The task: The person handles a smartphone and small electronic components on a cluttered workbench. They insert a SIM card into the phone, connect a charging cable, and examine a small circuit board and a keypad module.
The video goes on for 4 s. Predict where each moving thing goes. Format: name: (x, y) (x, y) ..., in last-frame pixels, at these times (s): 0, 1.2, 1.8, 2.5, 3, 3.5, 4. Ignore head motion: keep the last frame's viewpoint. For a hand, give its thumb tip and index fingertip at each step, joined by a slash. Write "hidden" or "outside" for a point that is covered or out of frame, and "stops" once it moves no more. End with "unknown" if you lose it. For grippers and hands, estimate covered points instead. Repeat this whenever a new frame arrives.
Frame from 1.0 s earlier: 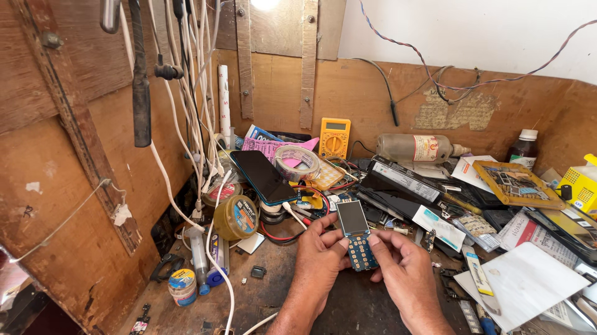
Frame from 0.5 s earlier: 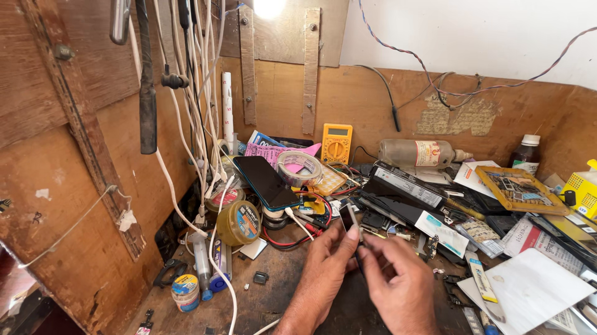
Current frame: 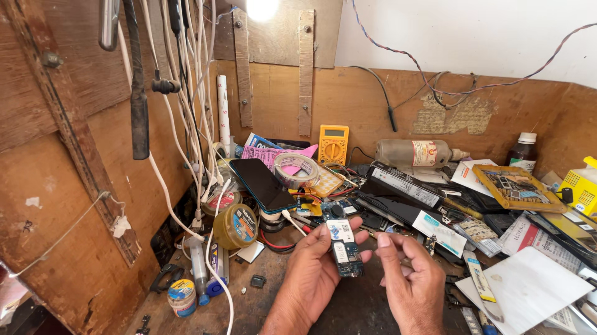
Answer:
left hand: (326, 226)/(348, 219) (325, 226)/(341, 215) (352, 232)/(324, 212) (348, 240)/(331, 205) (351, 253)/(335, 225) (357, 257)/(339, 238) (356, 242)/(340, 225)
right hand: (382, 240)/(378, 237) (380, 241)/(379, 243) (398, 233)/(399, 237) (396, 231)/(398, 237) (396, 228)/(397, 237) (395, 229)/(395, 238) (392, 232)/(392, 238)

